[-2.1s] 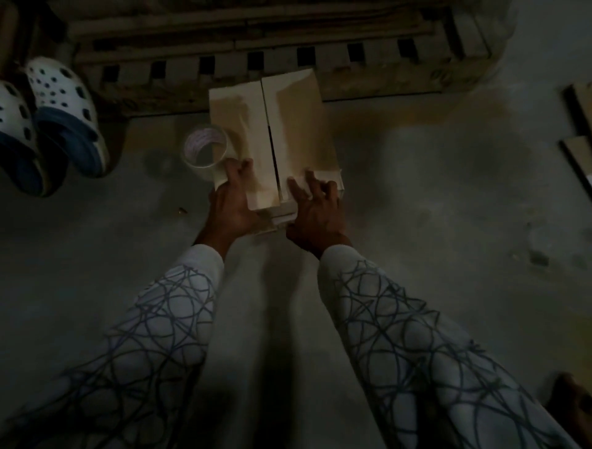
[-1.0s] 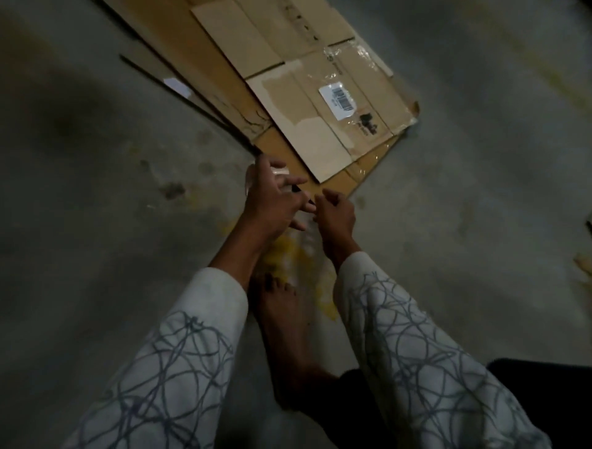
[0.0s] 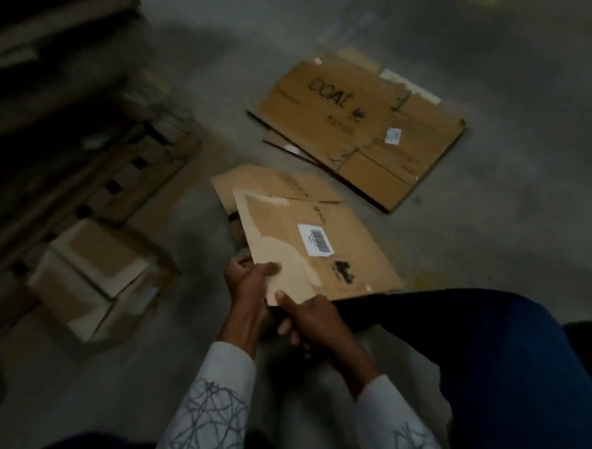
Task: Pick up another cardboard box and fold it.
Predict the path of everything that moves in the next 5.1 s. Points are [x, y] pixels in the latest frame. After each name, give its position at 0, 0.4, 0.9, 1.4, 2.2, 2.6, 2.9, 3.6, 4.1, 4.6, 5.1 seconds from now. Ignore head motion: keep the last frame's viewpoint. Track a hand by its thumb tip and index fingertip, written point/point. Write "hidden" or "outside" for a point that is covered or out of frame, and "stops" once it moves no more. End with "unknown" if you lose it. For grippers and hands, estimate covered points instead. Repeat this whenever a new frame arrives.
medium cardboard box with barcode label: [305, 236] [249, 291] [274, 332] [268, 338] [271, 333] [263, 331] [259, 331] [265, 337] [270, 340] [260, 324] [269, 306]
roll of clear tape: [245, 264] [200, 376] [226, 431] [214, 435] [157, 438] [148, 438] [140, 438] [161, 427] outside [147, 448] [242, 364]
left hand: [281, 267]/[258, 257] [262, 387]/[237, 387] [272, 426]/[252, 429] [262, 427]/[227, 424] [186, 405]/[182, 407] [194, 415]/[194, 410] [176, 428]/[159, 424] [196, 399]/[175, 415] outside [188, 443]/[165, 441] outside/[272, 367]
right hand: [280, 290]/[283, 331] [262, 373]/[269, 356] [249, 407]/[257, 393] [304, 393]/[302, 402] [316, 410]/[312, 400] [295, 380]/[295, 371] [289, 381]/[292, 381] [286, 417]/[322, 384] [281, 399]/[294, 355] [245, 303]/[239, 260] [248, 279]/[243, 250]

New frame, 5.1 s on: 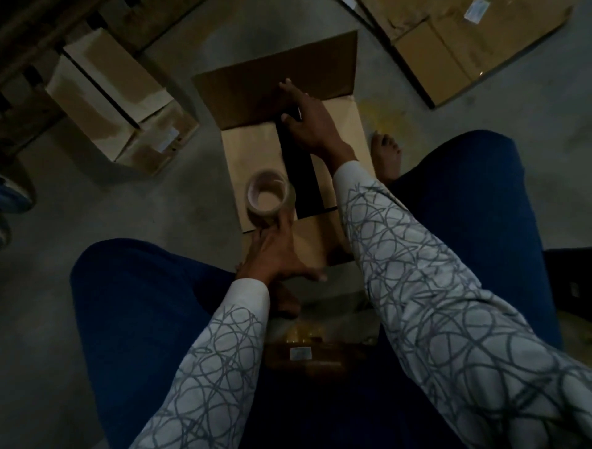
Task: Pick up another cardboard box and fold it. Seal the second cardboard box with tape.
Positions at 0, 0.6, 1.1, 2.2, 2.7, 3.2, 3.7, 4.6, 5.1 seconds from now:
roll of clear tape: [269, 196] [167, 208] [193, 206] [271, 232] [318, 228] [307, 168] [288, 167] stops
left hand: [326, 276]/[293, 209] [249, 194]/[178, 183] [253, 199]/[210, 191] [228, 215]/[231, 217] [193, 215]/[190, 212] [213, 196]/[211, 190] [211, 181]/[209, 179] [216, 183]/[215, 191] [224, 174]/[228, 171]
right hand: [286, 121]/[285, 89] [307, 146]/[317, 96] [289, 184]/[301, 152] [280, 262]/[280, 260] [301, 223]/[313, 232] [266, 175]/[274, 162] [265, 155]/[272, 144] [259, 157]/[269, 145] [255, 159]/[277, 158]

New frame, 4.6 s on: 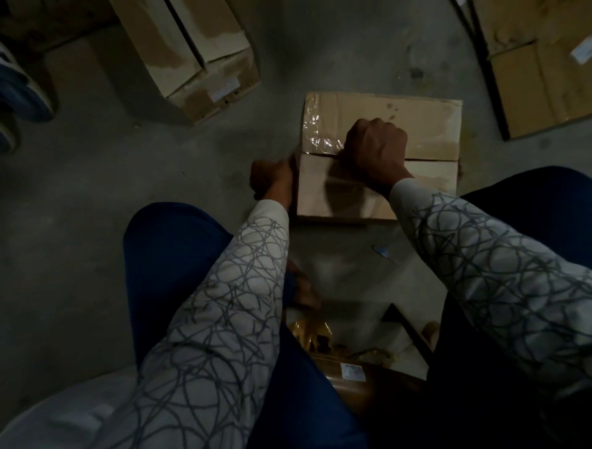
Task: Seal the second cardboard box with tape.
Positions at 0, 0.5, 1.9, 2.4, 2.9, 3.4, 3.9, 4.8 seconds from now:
medium cardboard box with barcode label: [379, 159] [379, 161] [373, 163] [378, 164] [375, 159] [362, 158] stops
roll of clear tape: [363, 162] [375, 164] [481, 168] [477, 168] [468, 166] [453, 177] [463, 183] [463, 183]
left hand: [282, 157]/[275, 164] [299, 151]/[298, 148] [306, 152]/[301, 151] [441, 194]/[400, 153] [478, 213]/[440, 159] [445, 208]/[433, 164] [418, 279]/[416, 257] [383, 278]/[379, 255]
right hand: [348, 144]/[361, 134] [359, 149]/[373, 153] [454, 152]/[469, 150] [454, 152]/[470, 153] [454, 148]/[472, 157] [457, 161]/[458, 157] [441, 274]/[441, 262] [400, 250]/[400, 250]

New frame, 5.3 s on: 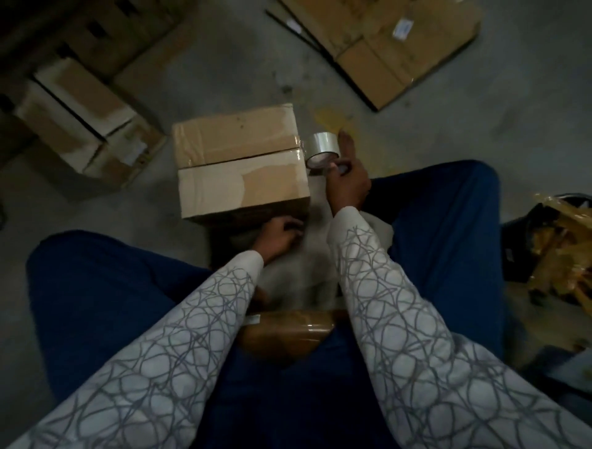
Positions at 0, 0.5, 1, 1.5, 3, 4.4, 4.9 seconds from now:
medium cardboard box with barcode label: [242, 167] [242, 167] [242, 167] [247, 163] [254, 165] [265, 185] [263, 186]
roll of clear tape: [322, 151] [322, 151] [322, 151] [329, 145] [338, 137] [341, 125] [349, 115]
small blade with blue handle: [337, 169] [328, 163] [313, 182] [316, 180] [359, 142] [371, 126] [383, 114]
left hand: [297, 234]/[302, 229] [292, 141]/[291, 133] [315, 150]/[317, 147] [316, 151]/[326, 145] [328, 149]/[331, 135] [325, 143]/[315, 137] [316, 147]/[314, 146]
right hand: [330, 169]/[336, 152] [326, 169]/[324, 170] [315, 180]/[313, 183] [317, 177]/[316, 180] [326, 125]/[332, 134] [334, 137]/[351, 131] unknown

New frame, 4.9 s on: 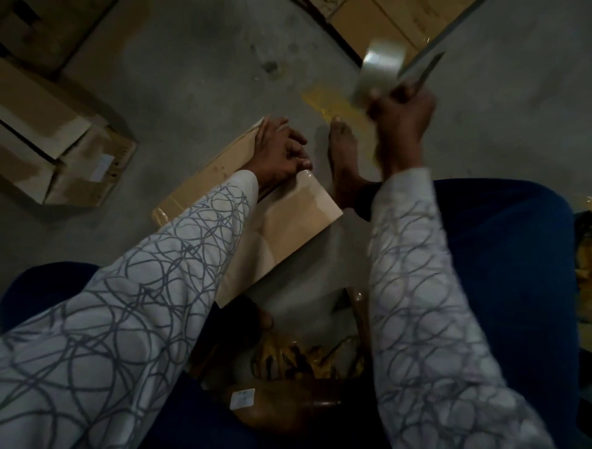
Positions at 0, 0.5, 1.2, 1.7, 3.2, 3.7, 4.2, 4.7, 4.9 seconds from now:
medium cardboard box with barcode label: [248, 211] [247, 211] [235, 233] [247, 216] [236, 209] stops
roll of clear tape: [348, 122] [361, 110] [262, 275] [297, 283] [220, 294] [233, 305] [246, 315] [278, 297] [313, 273]
small blade with blue handle: [394, 121] [415, 105] [310, 273] [349, 274] [261, 290] [249, 285] [242, 292] [292, 249] [322, 233]
left hand: [308, 162]/[306, 158] [311, 147]/[311, 132] [216, 299]/[203, 300] [190, 280]/[192, 278] [202, 302]/[192, 300] [251, 319]/[249, 311] [244, 314]/[239, 316] [250, 268]/[245, 271] [291, 248]/[291, 245]

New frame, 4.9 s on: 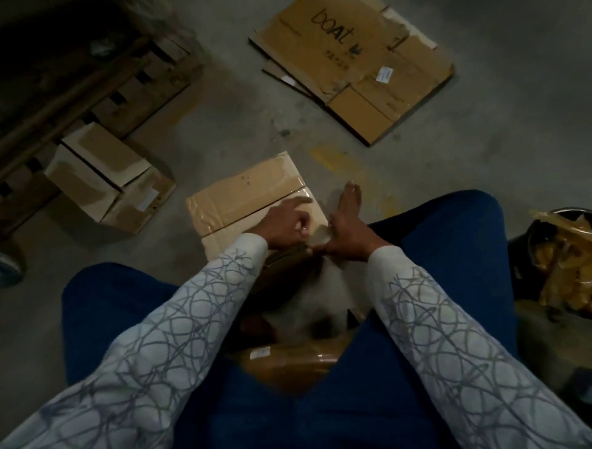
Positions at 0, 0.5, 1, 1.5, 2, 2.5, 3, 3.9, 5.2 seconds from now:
roll of clear tape: [322, 243] [351, 244] [322, 212] [331, 201] [326, 199] [332, 214] [338, 230] [332, 254] [343, 283]
small blade with blue handle: [327, 211] [350, 207] [339, 199] [338, 172] [330, 174] [324, 174] [348, 209] [344, 226] [338, 216]
left hand: [304, 233]/[304, 231] [322, 233]/[322, 230] [301, 199]/[298, 199] [284, 142]/[281, 140] [282, 154]/[283, 150] [300, 158]/[299, 164] [299, 161]/[297, 163] [327, 213]/[323, 191] [339, 257]/[343, 261]
right hand: [315, 246]/[335, 219] [330, 240]/[344, 221] [310, 209]/[331, 208] [320, 181]/[339, 179] [318, 184]/[337, 177] [312, 188]/[326, 185] [335, 212]/[349, 224] [333, 223]/[335, 239] [316, 230]/[342, 213]

